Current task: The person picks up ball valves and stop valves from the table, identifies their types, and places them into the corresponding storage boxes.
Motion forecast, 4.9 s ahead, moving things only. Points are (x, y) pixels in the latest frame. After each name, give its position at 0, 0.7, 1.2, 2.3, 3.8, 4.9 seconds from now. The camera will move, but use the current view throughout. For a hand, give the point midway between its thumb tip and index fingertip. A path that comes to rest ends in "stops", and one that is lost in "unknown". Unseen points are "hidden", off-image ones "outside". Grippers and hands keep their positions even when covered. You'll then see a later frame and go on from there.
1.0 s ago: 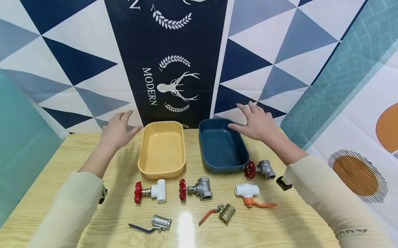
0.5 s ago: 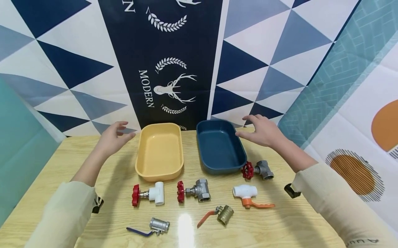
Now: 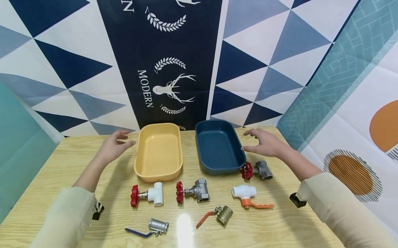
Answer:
small metal stop valve with red handwheel: (257, 171) (257, 171) (257, 171) (256, 171) (260, 171) (260, 156)
left hand: (138, 136) (139, 144) (142, 146) (144, 150) stops
right hand: (250, 141) (258, 154) (262, 163) (263, 174) (266, 175) (268, 160)

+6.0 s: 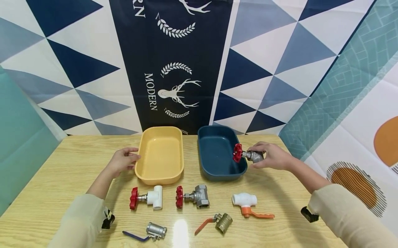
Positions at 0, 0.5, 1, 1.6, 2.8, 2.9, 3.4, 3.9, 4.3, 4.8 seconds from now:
small metal stop valve with red handwheel: (249, 155) (241, 151) (235, 148) (229, 146) (215, 142) (215, 141) (211, 140) (207, 139) (205, 139) (202, 137)
right hand: (256, 158) (248, 154) (241, 152) (235, 149) (222, 145) (221, 145) (218, 144) (215, 142) (212, 141) (209, 140)

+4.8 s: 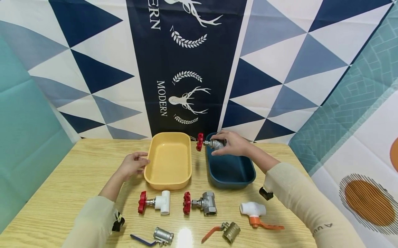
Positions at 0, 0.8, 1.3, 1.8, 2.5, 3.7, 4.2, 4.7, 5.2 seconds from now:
small metal stop valve with red handwheel: (210, 143) (206, 142) (204, 142) (201, 143) (197, 142) (189, 141) (186, 141) (182, 141) (179, 140)
right hand: (217, 146) (213, 145) (210, 145) (208, 145) (204, 145) (196, 144) (193, 143) (189, 143) (186, 143)

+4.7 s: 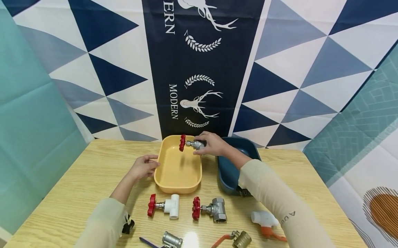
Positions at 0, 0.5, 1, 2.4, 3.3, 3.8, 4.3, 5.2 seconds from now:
small metal stop valve with red handwheel: (193, 144) (190, 143) (186, 144) (181, 147) (179, 148) (178, 148) stops
right hand: (200, 147) (197, 146) (194, 146) (188, 149) (186, 151) stops

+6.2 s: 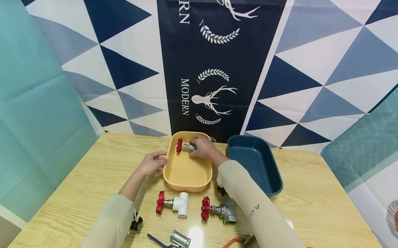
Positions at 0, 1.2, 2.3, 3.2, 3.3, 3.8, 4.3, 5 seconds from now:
right hand: (195, 149) (196, 148) (195, 146) (194, 141) (196, 141) (197, 143) (201, 146) (207, 156)

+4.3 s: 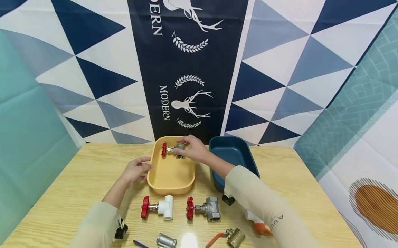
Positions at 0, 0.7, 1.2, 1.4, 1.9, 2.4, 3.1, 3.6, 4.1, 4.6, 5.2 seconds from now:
right hand: (182, 148) (187, 157) (190, 164) (192, 167) (198, 173) (201, 180) (207, 190) (208, 201) (209, 207) (208, 212) (209, 215)

